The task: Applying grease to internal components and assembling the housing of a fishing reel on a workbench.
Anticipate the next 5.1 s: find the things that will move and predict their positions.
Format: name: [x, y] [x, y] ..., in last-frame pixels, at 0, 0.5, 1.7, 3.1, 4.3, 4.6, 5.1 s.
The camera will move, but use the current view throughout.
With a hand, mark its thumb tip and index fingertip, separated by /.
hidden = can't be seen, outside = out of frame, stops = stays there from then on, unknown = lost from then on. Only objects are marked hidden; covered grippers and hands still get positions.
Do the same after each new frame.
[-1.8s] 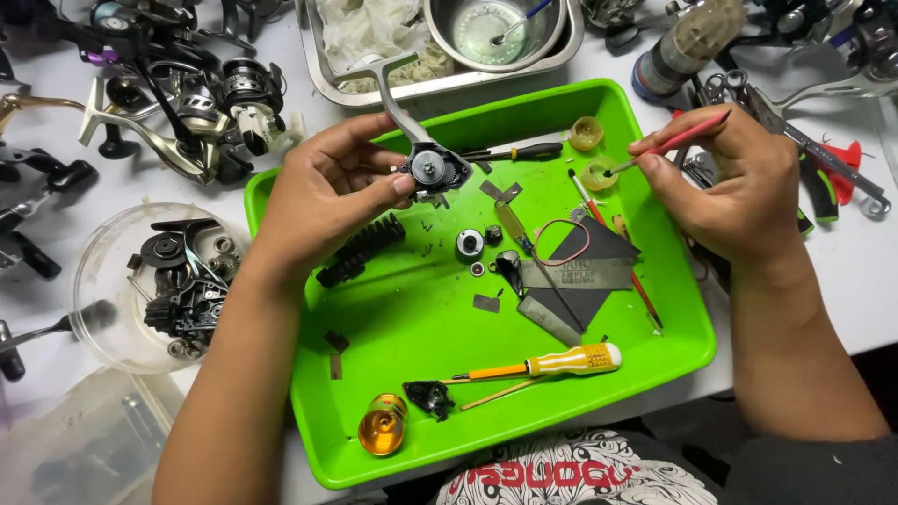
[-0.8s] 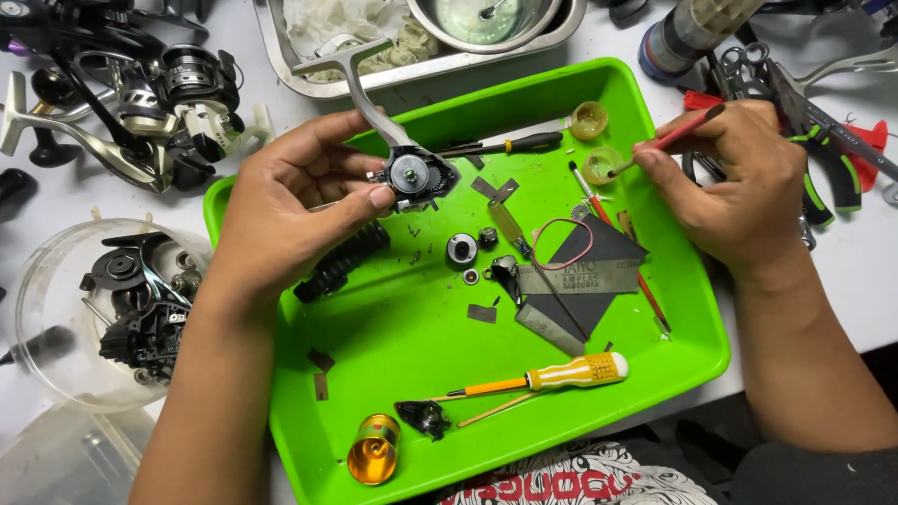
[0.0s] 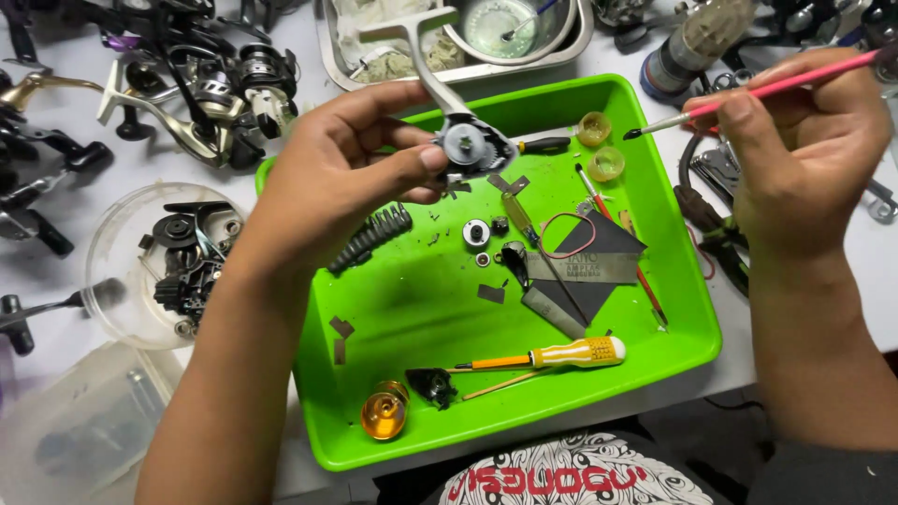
open reel body with silver foot: [466, 140] [483, 151] [490, 165] [493, 174] stops
pink-handled brush: [758, 93] [655, 136] [598, 175] [599, 182] [589, 182] [589, 181] [588, 202]
left hand: [436, 165]/[431, 98] [458, 168]/[459, 118] [469, 180]/[467, 128] [473, 188]/[473, 137] stops
right hand: [727, 91]/[769, 83] [617, 134]/[658, 124] [559, 183]/[587, 166] [557, 188]/[587, 174] [551, 193]/[572, 172] [552, 185]/[573, 171] [550, 193]/[570, 191]

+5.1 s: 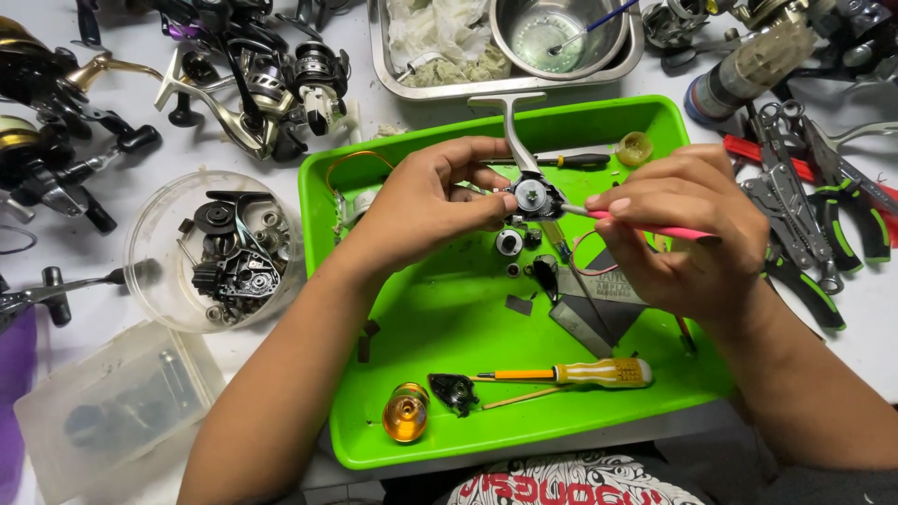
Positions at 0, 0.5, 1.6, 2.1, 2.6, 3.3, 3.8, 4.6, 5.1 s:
open reel body with silver foot: [532, 192] [532, 194] [532, 194] [531, 193] [530, 194] [532, 191] [520, 172] [509, 150] [518, 158]
pink-handled brush: [638, 223] [620, 221] [628, 213] [621, 223] [613, 224] [614, 215] [771, 123] [666, 244] [652, 267]
left hand: [513, 204]/[515, 153] [515, 203]/[516, 156] [514, 206]/[514, 151] [515, 205]/[514, 151] [518, 206]/[518, 152] [516, 202]/[513, 148] [501, 186]/[496, 131] [489, 162]/[480, 115] [497, 168]/[470, 86]
right hand: [598, 211]/[621, 212] [583, 213]/[598, 212] [603, 207]/[600, 194] [597, 214]/[589, 206] [584, 215]/[580, 207] [581, 207]/[590, 200] [715, 121]/[736, 105] [668, 275]/[643, 249] [565, 221]/[550, 101]

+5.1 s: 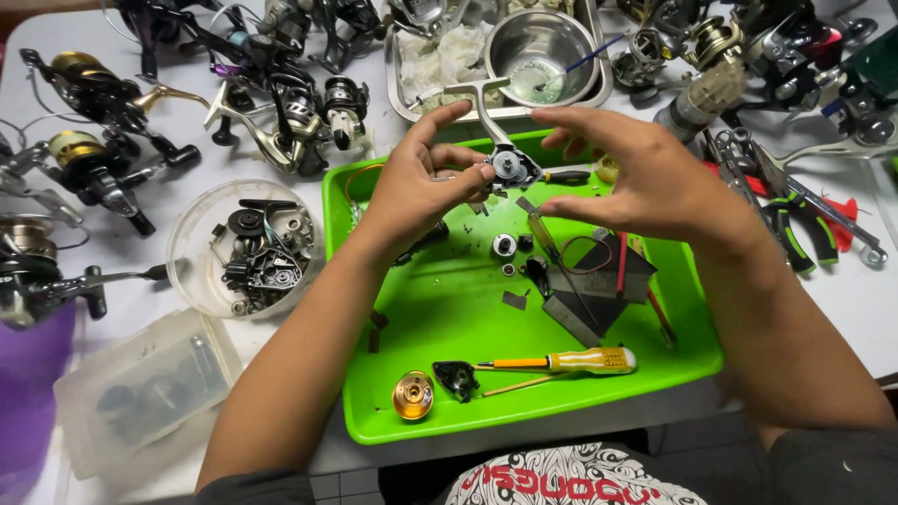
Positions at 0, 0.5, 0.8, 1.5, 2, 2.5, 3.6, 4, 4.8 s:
open reel body with silver foot: [509, 164] [517, 182] [528, 187] [535, 186] stops
left hand: [492, 170]/[469, 108] [499, 190]/[478, 116] [495, 163]/[494, 128] [495, 194]/[495, 190] [496, 186]/[493, 190] [495, 188]/[494, 192] [496, 190]/[492, 199] [496, 190]/[495, 197] [496, 198]/[498, 192]
right hand: [550, 213]/[534, 115] [508, 220]/[490, 159] [523, 224]/[510, 169] [528, 224]/[519, 173] stops

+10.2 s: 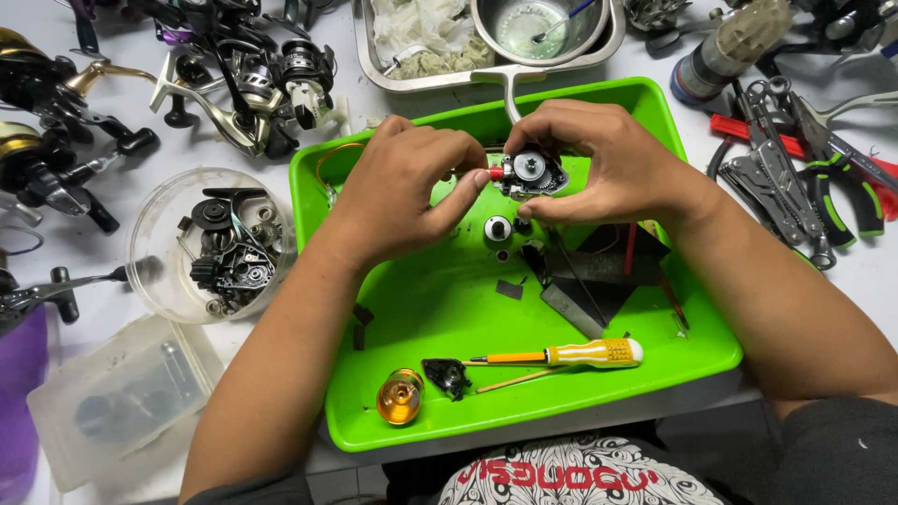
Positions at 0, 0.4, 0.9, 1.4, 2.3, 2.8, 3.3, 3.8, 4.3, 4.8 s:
open reel body with silver foot: [530, 167] [531, 165] [529, 170] [531, 167] [531, 167] [531, 169] [531, 166] [531, 166] [530, 165] [507, 175]
left hand: [481, 176]/[478, 172] [481, 182]/[481, 169] [480, 175]/[474, 183] [482, 181]/[475, 170] [482, 180]/[475, 172] [480, 174]/[472, 180] [482, 177]/[475, 175] [484, 176]/[476, 174] [481, 179]/[474, 173] [483, 178]/[499, 130]
right hand: [518, 208]/[510, 151] [518, 205]/[510, 149] [516, 209]/[510, 153] [517, 209]/[513, 152] [517, 208]/[512, 153] [518, 209]/[511, 154] [517, 206]/[512, 151] [518, 208]/[512, 152] [518, 207]/[512, 151] [500, 207]/[485, 159]

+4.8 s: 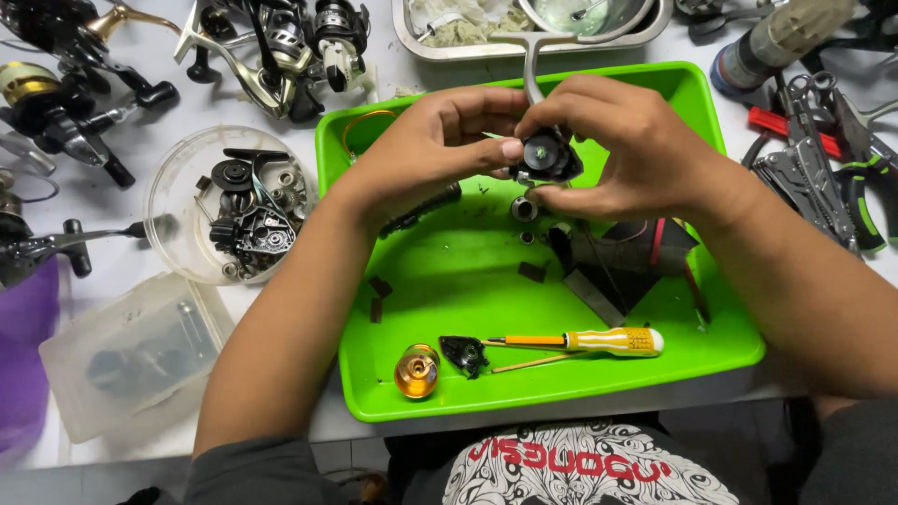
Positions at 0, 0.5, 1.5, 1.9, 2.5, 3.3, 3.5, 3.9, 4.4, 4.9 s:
open reel body with silver foot: [544, 151] [517, 94] [512, 81] [510, 78] [506, 84] [524, 114] stops
black reel side cover: [464, 355] [464, 355] [465, 360] [487, 281] [573, 117] [613, 24] [597, 23] [589, 52] [533, 289] [525, 286]
left hand: [520, 153]/[537, 105] [498, 108]/[499, 77] [497, 99]/[495, 42] [495, 96]/[488, 38] [492, 101]/[484, 46] [499, 123]/[508, 86] [501, 117]/[510, 86] [500, 115]/[509, 89] [494, 119]/[504, 86] [491, 118]/[499, 87]
right hand: [533, 185]/[524, 133] [554, 137]/[575, 92] [466, 334]/[452, 330] [492, 265]/[468, 248] [590, 111]/[573, 68] [639, 19]/outside [626, 18]/[619, 3] [615, 47]/[605, 34] [532, 274]/[522, 272] [659, 150]/[650, 143]

